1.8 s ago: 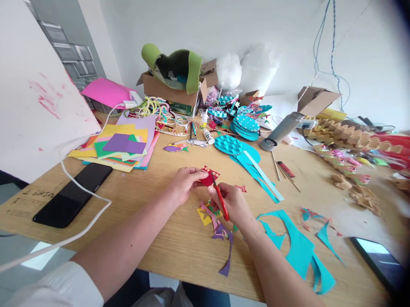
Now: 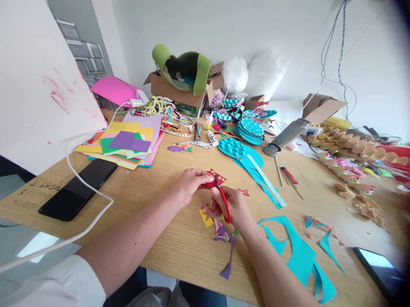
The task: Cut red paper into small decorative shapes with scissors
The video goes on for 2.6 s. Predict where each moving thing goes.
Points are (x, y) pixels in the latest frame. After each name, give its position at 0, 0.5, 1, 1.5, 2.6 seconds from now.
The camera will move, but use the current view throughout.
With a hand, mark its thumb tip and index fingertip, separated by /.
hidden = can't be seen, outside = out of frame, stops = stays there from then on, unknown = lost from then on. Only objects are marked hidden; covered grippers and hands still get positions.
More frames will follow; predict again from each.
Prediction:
red-handled scissors: (222, 199) (222, 199) (241, 189) (257, 186) (240, 188)
red paper piece: (213, 181) (213, 181) (214, 184) (230, 176) (214, 186)
left hand: (216, 179)/(215, 180) (215, 179)/(214, 180) (217, 182)/(215, 182) (195, 170)/(193, 172) (211, 171)/(211, 168)
right hand: (208, 190)/(215, 203) (207, 191)/(218, 204) (222, 181)/(228, 185) (240, 177)/(245, 181) (223, 185)/(228, 184)

